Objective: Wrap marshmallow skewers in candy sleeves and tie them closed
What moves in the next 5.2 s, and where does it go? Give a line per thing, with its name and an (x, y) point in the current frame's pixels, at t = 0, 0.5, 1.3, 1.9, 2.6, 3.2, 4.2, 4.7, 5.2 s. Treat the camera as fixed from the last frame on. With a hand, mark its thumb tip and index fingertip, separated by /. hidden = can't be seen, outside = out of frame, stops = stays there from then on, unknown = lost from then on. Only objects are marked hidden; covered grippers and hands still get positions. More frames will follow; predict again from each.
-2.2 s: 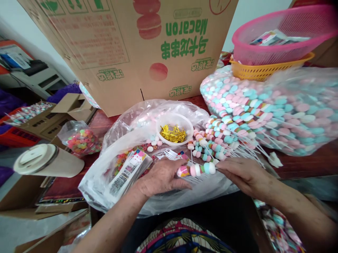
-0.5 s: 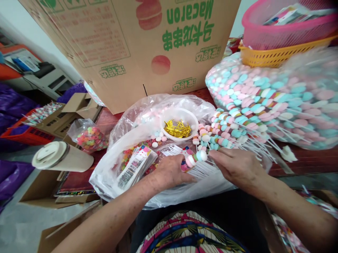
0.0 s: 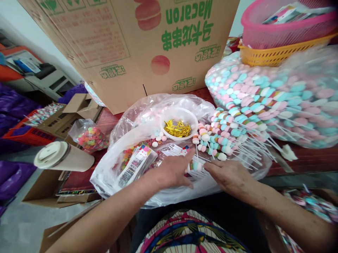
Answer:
pastel marshmallow skewer: (195, 165) (189, 165) (186, 168) (183, 165) (183, 163) (180, 168) (178, 170) (182, 164) (182, 166)
clear printed candy sleeve: (186, 169) (176, 171) (176, 171) (176, 168) (175, 166) (175, 170) (174, 171) (173, 166) (175, 168)
left hand: (189, 182)/(192, 153) (173, 187)/(171, 180) (188, 183)/(186, 176) (184, 169)/(181, 161) (173, 168)/(169, 162) (184, 175)/(180, 166) (181, 184)/(179, 177) (177, 171)/(167, 163) (187, 176)/(171, 172)
right hand: (215, 169)/(207, 171) (213, 163)/(204, 162) (207, 162)/(210, 169) (206, 170)/(205, 174) (210, 165)/(213, 172) (210, 174)/(211, 180) (212, 164)/(213, 172) (214, 167)/(215, 173) (215, 169)/(214, 176)

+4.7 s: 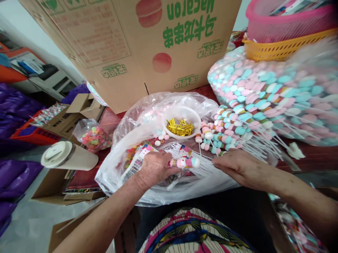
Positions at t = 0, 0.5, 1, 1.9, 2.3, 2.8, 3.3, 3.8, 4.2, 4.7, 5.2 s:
pastel marshmallow skewer: (186, 163) (186, 165) (187, 167) (189, 166) (189, 165) (190, 164) (191, 162) (191, 164) (193, 166) (190, 163) (190, 168)
clear printed candy sleeve: (176, 164) (178, 167) (182, 168) (182, 167) (181, 166) (182, 165) (184, 164) (184, 166) (187, 167) (184, 164) (182, 169)
left hand: (181, 170)/(171, 162) (191, 175)/(175, 171) (196, 183)/(188, 174) (186, 179)/(174, 171) (189, 177)/(177, 162) (192, 179)/(184, 158) (193, 173)/(186, 160) (188, 173)/(192, 168) (200, 181)/(201, 170) (185, 170)/(191, 160) (187, 183)/(188, 178)
right hand: (219, 166)/(219, 172) (220, 168)/(219, 175) (215, 167)/(220, 175) (223, 167)/(223, 174) (222, 168)/(222, 176) (223, 168)/(226, 177) (221, 164)/(225, 173) (224, 162)/(222, 169) (222, 165)/(219, 172) (215, 161)/(221, 170) (218, 162)/(224, 170)

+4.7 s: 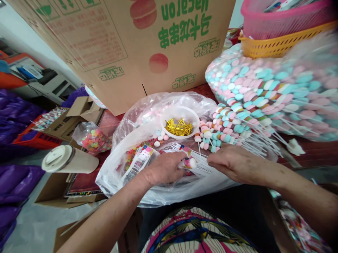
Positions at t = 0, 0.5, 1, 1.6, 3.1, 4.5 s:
pastel marshmallow skewer: (189, 163) (188, 168) (190, 174) (185, 167) (176, 188) (174, 176)
clear printed candy sleeve: (183, 164) (181, 170) (179, 177) (183, 168) (173, 191) (173, 180)
left hand: (184, 171)/(190, 160) (187, 184)/(187, 178) (197, 196)/(197, 184) (187, 173)/(186, 166) (201, 196)/(200, 178) (181, 160)/(182, 162)
right hand: (214, 161)/(220, 169) (216, 161)/(222, 169) (219, 169)/(217, 177) (207, 163)/(219, 172) (198, 172)/(209, 179) (180, 156)/(183, 163)

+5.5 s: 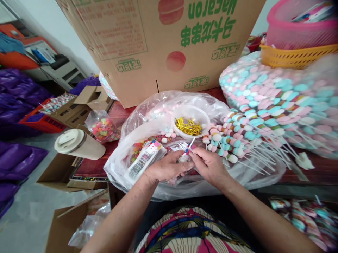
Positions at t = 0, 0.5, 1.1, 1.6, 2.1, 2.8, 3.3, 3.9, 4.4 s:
pastel marshmallow skewer: (182, 160) (175, 175) (166, 157) (167, 160) (168, 158) (174, 140) (166, 136) (188, 155) (174, 155)
clear printed candy sleeve: (181, 163) (173, 177) (166, 159) (166, 163) (168, 160) (174, 142) (166, 138) (188, 157) (172, 158)
gold twist tie: hidden hidden hidden hidden (192, 121) (183, 118) (187, 124) (194, 134) (183, 142)
left hand: (191, 165)/(192, 164) (190, 167)/(184, 171) (171, 148)/(173, 152) (172, 145)/(171, 148) (173, 143)/(173, 147) (181, 123)/(178, 126) (172, 113)/(169, 117) (196, 137)/(196, 138) (185, 142)/(183, 144)
right hand: (190, 154)/(192, 162) (191, 160)/(179, 156) (185, 126)/(188, 131) (183, 130)/(186, 130) (191, 124)/(194, 127) (183, 120)/(184, 125) (185, 113)/(185, 117) (199, 135)/(188, 122) (183, 142)/(182, 133)

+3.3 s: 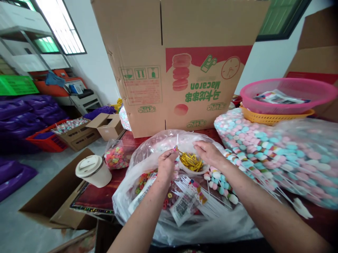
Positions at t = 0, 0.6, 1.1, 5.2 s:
pastel marshmallow skewer: (175, 169) (194, 188) (182, 187) hidden
clear printed candy sleeve: (175, 171) (194, 190) (181, 190) hidden
gold twist tie: (192, 160) (199, 169) (190, 176) hidden
left hand: (181, 150)/(178, 152) (200, 172)/(200, 173) (192, 176)/(190, 178) unknown
right hand: (190, 150)/(190, 153) (203, 171)/(193, 158) (190, 176)/(188, 167) (234, 205)/(234, 214)

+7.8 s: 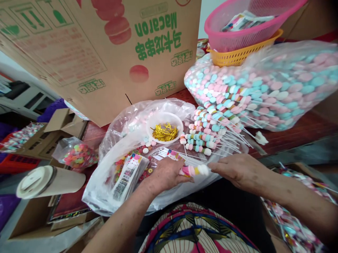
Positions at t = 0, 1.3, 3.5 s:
clear printed candy sleeve: (183, 172) (183, 170) (144, 172)
pastel marshmallow skewer: hidden (187, 169) (144, 169)
left hand: (193, 182)/(182, 171) (198, 181)/(194, 174) (147, 151)/(150, 153)

